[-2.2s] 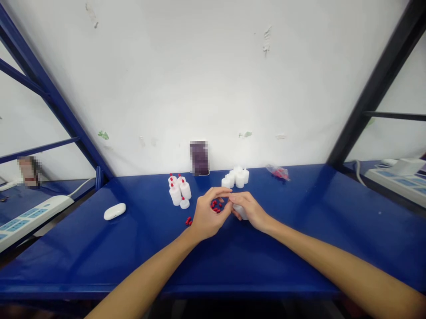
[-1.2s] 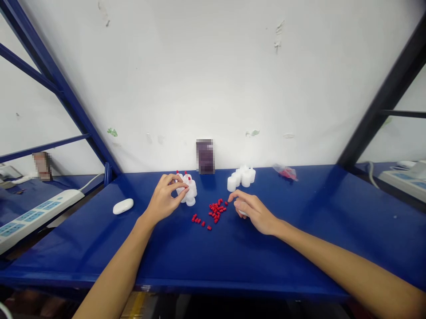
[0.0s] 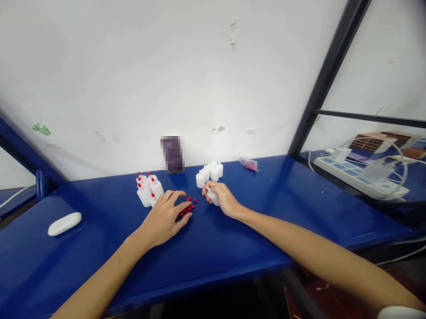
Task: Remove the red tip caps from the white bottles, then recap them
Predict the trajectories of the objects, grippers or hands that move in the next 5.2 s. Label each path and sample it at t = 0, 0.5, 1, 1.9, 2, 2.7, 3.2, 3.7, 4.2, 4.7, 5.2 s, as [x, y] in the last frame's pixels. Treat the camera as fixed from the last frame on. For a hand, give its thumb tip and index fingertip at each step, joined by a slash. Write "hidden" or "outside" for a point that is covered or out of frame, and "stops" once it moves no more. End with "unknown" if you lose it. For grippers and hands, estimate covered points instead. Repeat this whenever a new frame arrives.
white squeeze bottle: [213, 197] [212, 198] [211, 200] [212, 199] [213, 199] [171, 196] [141, 193] [149, 201] [119, 220] [118, 220] [141, 195]
left hand: [189, 213]/[194, 203] [190, 212]/[194, 210] [195, 223]/[200, 221] [202, 200]/[207, 200] [202, 201]/[207, 201] [204, 205]/[206, 205] [151, 189]/[149, 191] [160, 195]/[160, 197] [133, 185]/[135, 191] [127, 218]/[128, 212] [154, 191]/[155, 187]
right hand: [211, 189]/[205, 196] [209, 190]/[205, 199] [208, 192]/[205, 202] [203, 197]/[213, 206] [202, 198]/[213, 207] [203, 205]/[200, 203] [204, 196]/[201, 205] [210, 193]/[205, 197] [203, 199]/[200, 206] [199, 202]/[200, 210] [200, 203]/[202, 212]

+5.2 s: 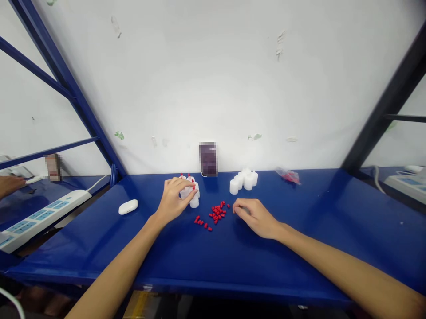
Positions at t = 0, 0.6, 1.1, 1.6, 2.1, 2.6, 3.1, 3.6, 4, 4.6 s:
white squeeze bottle: hidden hidden [243, 210] [246, 210] [250, 210] [254, 210] [258, 211] hidden hidden hidden
left hand: [196, 191]/[195, 188] [190, 190]/[188, 190] [195, 214]/[201, 217] [197, 222]/[201, 219] [199, 216]/[199, 221] [198, 213]/[204, 213] [256, 207]/[259, 205] [248, 214]/[256, 213] [247, 215]/[258, 207] [248, 216]/[259, 210]
right hand: [236, 208]/[238, 218] [236, 208]/[239, 219] [237, 209]/[235, 215] [238, 205]/[236, 214] [239, 202]/[240, 214] [249, 202]/[252, 216] [254, 211]/[251, 214] [247, 212]/[248, 219] [247, 212]/[246, 217] [246, 210]/[239, 207]

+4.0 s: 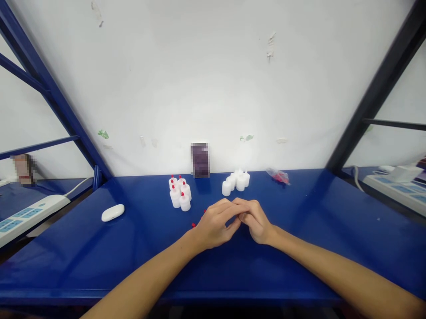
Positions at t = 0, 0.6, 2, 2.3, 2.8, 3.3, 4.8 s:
white squeeze bottle: hidden hidden hidden hidden hidden [229, 195] [238, 198]
left hand: [240, 218]/[251, 210] [240, 218]/[252, 213] [185, 187]/[187, 179] [186, 188]/[188, 182] [186, 188]/[189, 184] [190, 192]/[189, 184] [221, 207]/[223, 204]
right hand: [240, 214]/[239, 219] [239, 213]/[232, 210] [231, 175]/[230, 170] [223, 177]/[224, 175] [221, 182]/[221, 179] [226, 187]/[225, 186] [233, 204]/[228, 199]

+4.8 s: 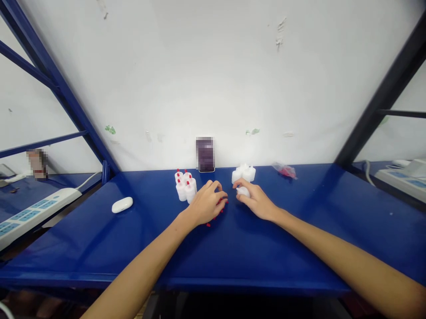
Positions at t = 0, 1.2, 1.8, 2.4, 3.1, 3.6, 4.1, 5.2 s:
white squeeze bottle: [243, 191] [241, 201] [243, 202] [240, 204] [194, 204] [190, 195] hidden [190, 199]
white squeeze bottle: hidden hidden hidden hidden [241, 206] [239, 201] [239, 201] [240, 214]
small red tip cap: hidden [231, 200] hidden hidden hidden hidden hidden [189, 194]
left hand: [226, 200]/[228, 197] [232, 202]/[234, 202] [236, 204]/[236, 205] [238, 207]/[238, 207] [197, 205]/[195, 206] [197, 198]/[199, 194] [209, 204]/[214, 204] [235, 210]/[237, 211]
right hand: [238, 196]/[234, 192] [239, 204]/[239, 205] [231, 201]/[243, 211] [230, 201]/[238, 213] [235, 197]/[241, 208] [234, 197]/[234, 205] [230, 198]/[233, 205] [232, 204]/[234, 220]

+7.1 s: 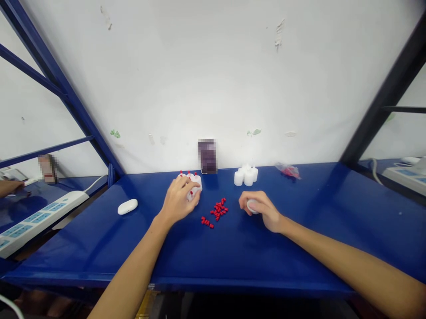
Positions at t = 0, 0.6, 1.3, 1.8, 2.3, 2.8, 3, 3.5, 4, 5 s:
white squeeze bottle: [252, 206] [251, 203] [250, 201] [251, 205] [251, 205] [184, 184] [183, 187] hidden hidden hidden
small red tip cap: hidden hidden [239, 190] [243, 199] [244, 199] hidden hidden hidden hidden hidden
left hand: [198, 190]/[198, 186] [229, 197]/[223, 198] [241, 194]/[242, 192] [247, 200]/[248, 200] [249, 200]/[250, 200] [191, 181]/[192, 181] [191, 186]/[191, 186] [205, 189]/[206, 188] [228, 193]/[228, 196] [253, 204]/[250, 202]
right hand: [246, 203]/[244, 213] [238, 194]/[238, 204] [244, 189]/[244, 206] [243, 197]/[248, 211] [245, 198]/[249, 209] [244, 193]/[235, 199] [242, 194]/[234, 199] [241, 194]/[235, 203] [242, 195]/[242, 208] [244, 198]/[243, 195]

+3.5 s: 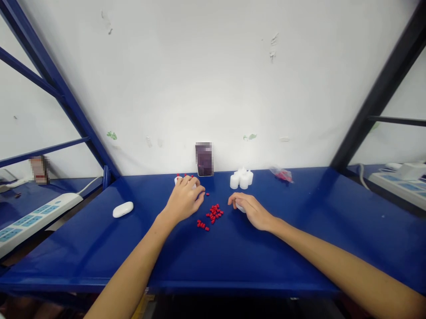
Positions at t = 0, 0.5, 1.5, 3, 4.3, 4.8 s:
white squeeze bottle: [241, 206] [242, 206] [245, 205] [182, 190] hidden hidden
white squeeze bottle: hidden hidden hidden [255, 177] [245, 179] [244, 199]
left hand: [201, 193]/[202, 193] [223, 197]/[224, 200] [247, 209]/[244, 207] [186, 188]/[185, 189] [222, 208]/[217, 217] [221, 209]/[214, 217]
right hand: [236, 199]/[230, 208] [236, 199]/[237, 213] [238, 203]/[237, 200] [251, 180]/[253, 173] [243, 180]/[245, 172] [239, 195]/[237, 192]

